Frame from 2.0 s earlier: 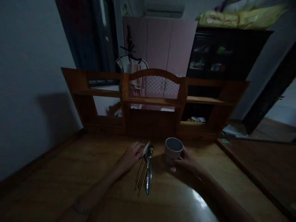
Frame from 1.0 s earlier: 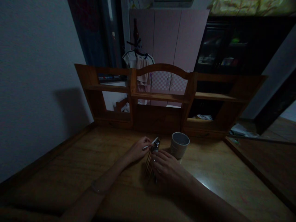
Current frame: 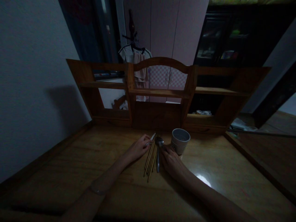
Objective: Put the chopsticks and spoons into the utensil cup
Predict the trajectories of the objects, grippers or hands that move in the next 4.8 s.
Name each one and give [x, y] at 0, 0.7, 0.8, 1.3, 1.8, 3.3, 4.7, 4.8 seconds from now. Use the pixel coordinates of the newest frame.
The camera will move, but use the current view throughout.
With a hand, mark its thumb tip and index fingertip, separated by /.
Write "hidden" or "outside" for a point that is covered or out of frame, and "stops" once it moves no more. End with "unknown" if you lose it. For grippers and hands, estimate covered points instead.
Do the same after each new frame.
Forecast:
white ceramic spoon: [151, 139] [152, 138] [152, 138] [151, 138] [151, 139] [149, 139] [141, 137] [141, 138]
shiny metal spoon: [158, 154] [158, 147] [158, 147] [161, 150] [161, 148] [162, 152] stops
left hand: [149, 145]/[154, 143] [154, 150]/[158, 146] [154, 150]/[158, 146] [151, 147]/[155, 141] [153, 149]/[154, 146] [149, 146]/[150, 145] [155, 152]/[153, 154] [154, 154]/[153, 155]
right hand: [163, 155]/[157, 147] [158, 159]/[153, 150] [158, 158]/[154, 149] [162, 156]/[159, 147] [162, 155]/[158, 148] [159, 176]/[156, 174] [162, 171]/[155, 164] [162, 170]/[155, 164]

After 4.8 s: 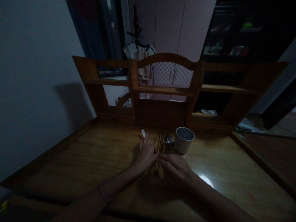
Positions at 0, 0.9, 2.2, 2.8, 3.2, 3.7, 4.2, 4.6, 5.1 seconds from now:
pair of wooden chopsticks: [159, 154] [159, 158] [162, 138] [149, 127] [157, 131] [159, 134] stops
left hand: [157, 152]/[155, 153] [153, 152]/[156, 150] [163, 148]/[164, 145] [154, 133]/[154, 132] [159, 139]/[158, 137] [162, 143]/[161, 141] [161, 142]/[161, 139] [162, 144]/[162, 144] [162, 146]/[161, 147]
right hand: [165, 169]/[158, 162] [165, 174]/[156, 164] [164, 164]/[157, 158] [172, 153]/[168, 149] [170, 153]/[165, 147] [168, 154]/[163, 150] [168, 141]/[167, 135] [162, 126]/[161, 125] [161, 123]/[162, 124]

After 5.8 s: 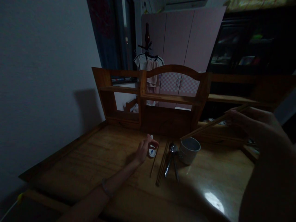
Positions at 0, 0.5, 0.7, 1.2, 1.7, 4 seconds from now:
white ceramic spoon: [152, 149] [152, 149] [152, 149] [152, 149] [152, 149] [156, 142]
pair of wooden chopsticks: [215, 122] [203, 131] [199, 134] [197, 135] stops
pair of wooden chopsticks: [162, 162] [162, 162] [162, 162] [162, 162] [162, 162] [158, 169]
left hand: [148, 135]/[158, 145] [150, 137]/[159, 146] [151, 138]/[159, 146] [152, 138]/[159, 146] [153, 138]/[160, 146] [158, 153]/[156, 150]
right hand: [230, 113]/[228, 112] [207, 123]/[206, 124] [202, 126]/[202, 128] [199, 128]/[198, 130] [197, 129]/[198, 132] [162, 147]/[162, 147]

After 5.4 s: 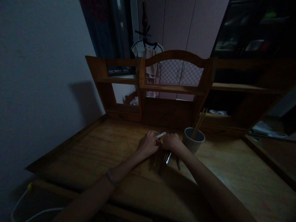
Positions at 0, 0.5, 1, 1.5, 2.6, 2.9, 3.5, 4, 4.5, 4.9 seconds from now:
white ceramic spoon: [160, 136] [160, 136] [160, 135] [160, 136] [160, 136] [159, 136] [159, 136] [158, 136] [153, 132] [152, 135]
shiny metal spoon: [169, 157] [170, 156] [171, 156] [166, 153] [170, 143] [171, 149] [175, 147] [176, 157] stops
pair of wooden chopsticks: [161, 160] [160, 156] [160, 153] [158, 155] [159, 154] [160, 152] [160, 152] [158, 151] [159, 141] [165, 137]

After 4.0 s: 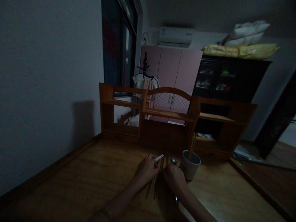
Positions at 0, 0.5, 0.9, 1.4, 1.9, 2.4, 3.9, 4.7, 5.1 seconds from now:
white ceramic spoon: [158, 158] [152, 155] [153, 158] stops
pair of wooden chopsticks: [158, 176] [158, 164] [166, 160] [175, 164] [178, 166] [180, 166] [203, 147] [199, 147] [200, 147]
left hand: [158, 166]/[158, 168] [155, 158]/[155, 160] [161, 154]/[161, 156] [175, 172]/[175, 170] [176, 175]/[177, 174] [177, 176]/[176, 177] [173, 168]/[176, 177] [174, 171]/[176, 180] [175, 172]/[175, 180]
right hand: [168, 170]/[167, 171] [163, 165]/[162, 164] [169, 167]/[167, 167] [182, 170]/[179, 165] [182, 172]/[179, 174] [181, 172]/[181, 174] [200, 149]/[203, 155] [194, 152]/[196, 154] [198, 151]/[199, 150]

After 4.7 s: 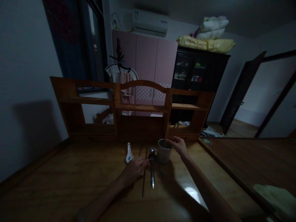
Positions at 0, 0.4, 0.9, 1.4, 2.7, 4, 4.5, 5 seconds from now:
left hand: [147, 161]/[150, 168] [148, 161]/[150, 168] [148, 162]/[150, 169] [148, 162]/[149, 169] [148, 163]/[149, 170] [146, 160]/[148, 166] [137, 155]/[140, 154] [137, 156]/[140, 155]
right hand: [167, 140]/[170, 141] [170, 138]/[171, 137] [172, 134]/[172, 134] [170, 136]/[171, 135] [173, 129]/[173, 130] unknown

